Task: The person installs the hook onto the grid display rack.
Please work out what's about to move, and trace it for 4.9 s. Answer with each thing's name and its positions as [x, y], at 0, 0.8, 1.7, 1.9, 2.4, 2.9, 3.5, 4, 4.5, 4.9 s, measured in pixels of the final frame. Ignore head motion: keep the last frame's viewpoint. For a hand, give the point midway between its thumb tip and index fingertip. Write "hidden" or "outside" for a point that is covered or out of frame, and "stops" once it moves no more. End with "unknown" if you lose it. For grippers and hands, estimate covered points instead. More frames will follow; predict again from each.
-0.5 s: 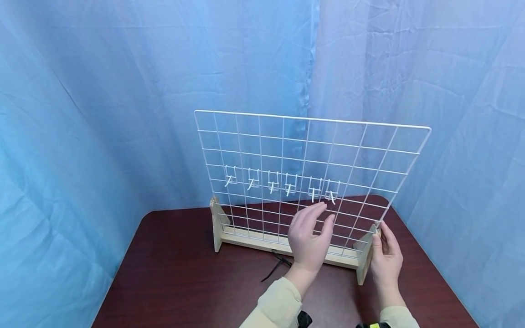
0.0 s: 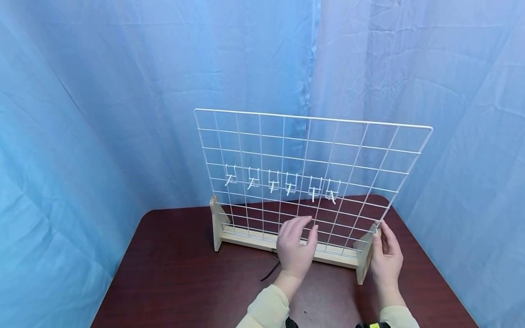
left hand: [317, 220] [286, 243] [277, 256] [278, 258] [278, 263] [276, 265] [274, 265] [274, 264] [274, 261] [272, 256]

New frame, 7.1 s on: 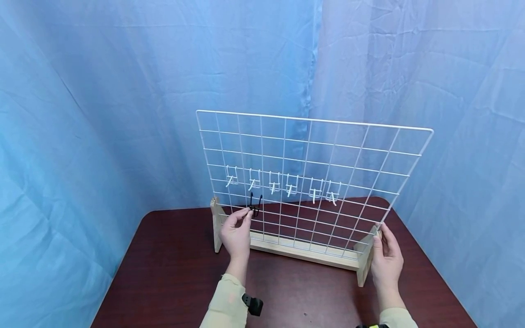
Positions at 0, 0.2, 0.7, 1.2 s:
left hand: [254, 209] [255, 212] [256, 215] [252, 222]

